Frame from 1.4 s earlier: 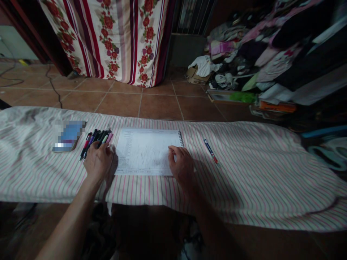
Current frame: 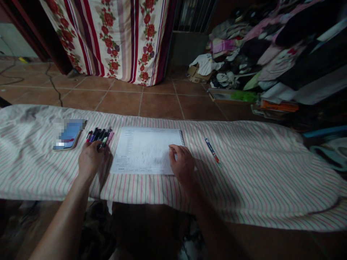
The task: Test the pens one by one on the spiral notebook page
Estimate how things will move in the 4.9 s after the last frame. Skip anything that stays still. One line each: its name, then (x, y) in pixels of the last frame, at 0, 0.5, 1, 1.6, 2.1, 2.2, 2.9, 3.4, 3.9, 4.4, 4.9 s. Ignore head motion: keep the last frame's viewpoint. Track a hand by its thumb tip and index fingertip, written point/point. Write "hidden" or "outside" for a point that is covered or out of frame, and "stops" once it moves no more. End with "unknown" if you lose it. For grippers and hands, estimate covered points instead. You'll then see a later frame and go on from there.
black pen (main barrel): hidden hidden hidden (95, 138) (102, 136) (111, 138) (144, 147) (152, 148) stops
left hand: (102, 147)/(101, 142) (101, 147)/(100, 141) (104, 146)/(99, 145) (103, 146)/(98, 144) (103, 133)/(108, 133) (110, 135)/(113, 134) (143, 146)/(146, 144) (154, 149)/(156, 145) (158, 149)/(158, 147) (157, 148)/(157, 149) (158, 147)/(158, 146)
right hand: (172, 150)/(169, 147) (171, 150)/(169, 147) (172, 150)/(169, 147) (172, 150)/(169, 147) (172, 150)/(168, 147) (171, 150)/(168, 147) (161, 153)/(160, 149) (168, 151)/(167, 148) (172, 148)/(169, 148) stops

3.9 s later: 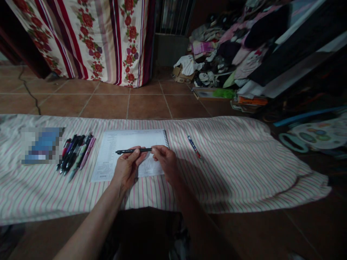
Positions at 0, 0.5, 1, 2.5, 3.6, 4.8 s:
black pen (main barrel): (134, 150) (134, 151) (133, 149) (144, 155) stops
left hand: (140, 150)/(139, 148) (139, 150)/(138, 151) (140, 149)/(139, 148) (142, 159)/(143, 154) (145, 160)/(146, 154) (139, 158)/(140, 151)

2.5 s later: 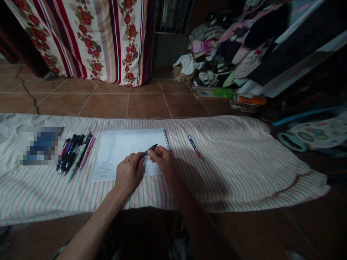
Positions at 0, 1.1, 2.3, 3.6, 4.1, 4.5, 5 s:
black pen (main barrel): (144, 155) (145, 154) (143, 153) (143, 159) (141, 155) (144, 157) (142, 167)
left hand: (143, 159)/(143, 154) (146, 159)/(146, 154) (139, 158)/(140, 151) (145, 161)/(148, 163) (142, 159)/(143, 158) (140, 161)/(142, 156) (149, 164)/(150, 169)
right hand: (147, 151)/(151, 155) (153, 146)/(153, 147) (150, 149)/(148, 151) (149, 153)/(146, 154) (147, 152)/(145, 151) (149, 151)/(148, 153) (151, 153)/(149, 156)

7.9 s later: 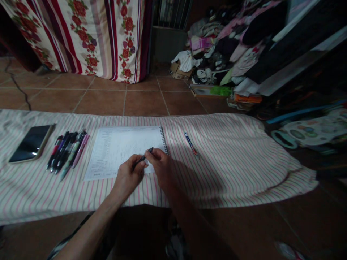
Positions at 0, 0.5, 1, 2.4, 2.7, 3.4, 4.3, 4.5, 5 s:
black pen (main barrel): (140, 160) (141, 160) (140, 159) hidden hidden (133, 163) stops
black pen tip section: hidden hidden hidden (155, 146) (160, 144) (166, 143) (164, 144) stops
right hand: (146, 152)/(146, 153) (144, 152)/(148, 148) (147, 150)/(151, 142) (157, 143)/(159, 139) (162, 141)/(163, 138) (166, 141)/(170, 137) (166, 142)/(171, 137) (166, 143)/(169, 137) (167, 144)/(169, 142)

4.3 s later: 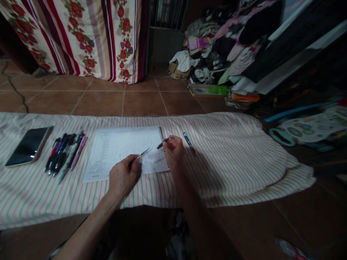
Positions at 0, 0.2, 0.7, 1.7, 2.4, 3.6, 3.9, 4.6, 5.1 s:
black pen (main barrel): (131, 163) (131, 162) (131, 163) (129, 160) (134, 160) (128, 158) (126, 157) (126, 158) (124, 154)
thin pen ink refill: (143, 155) (143, 154) (143, 154) (140, 151) (142, 153) (154, 145) (145, 151) (135, 151) (129, 150)
left hand: (136, 160)/(137, 158) (137, 160)/(137, 158) (136, 160)/(137, 158) (136, 157)/(137, 156) (140, 159)/(141, 154) (131, 159)/(131, 154) (129, 159)/(131, 153) (128, 158)/(130, 155) (125, 154)/(127, 152)
right hand: (164, 142)/(169, 137) (164, 143)/(168, 137) (166, 144)/(167, 142) (157, 143)/(155, 142) (144, 148)/(143, 155) (161, 139)/(159, 144) (153, 143)/(151, 146) (139, 148)/(138, 150) (144, 148)/(143, 148)

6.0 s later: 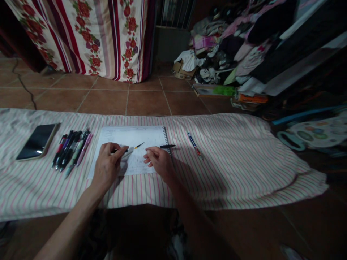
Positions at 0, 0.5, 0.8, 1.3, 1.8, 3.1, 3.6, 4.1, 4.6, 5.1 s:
black pen tip section: (168, 147) (168, 147) (168, 147) (168, 147) (168, 147) (164, 146) (167, 146) (159, 146) (155, 148) (152, 147)
left hand: (122, 153)/(129, 148) (123, 153)/(126, 148) (121, 152)/(124, 146) (121, 153)/(126, 148) (117, 149)/(119, 141) (116, 154)/(123, 151) (152, 161)/(154, 158) (152, 152)/(148, 144) (155, 152)/(152, 150) (152, 150)/(149, 148)
right hand: (146, 151)/(144, 152) (140, 152)/(138, 152) (139, 152)/(137, 153) (140, 152)/(138, 153) (140, 153)/(138, 153) (161, 141)/(159, 144) (171, 149)/(167, 144) (161, 149)/(161, 146) (158, 149)/(158, 143) (153, 144)/(151, 145)

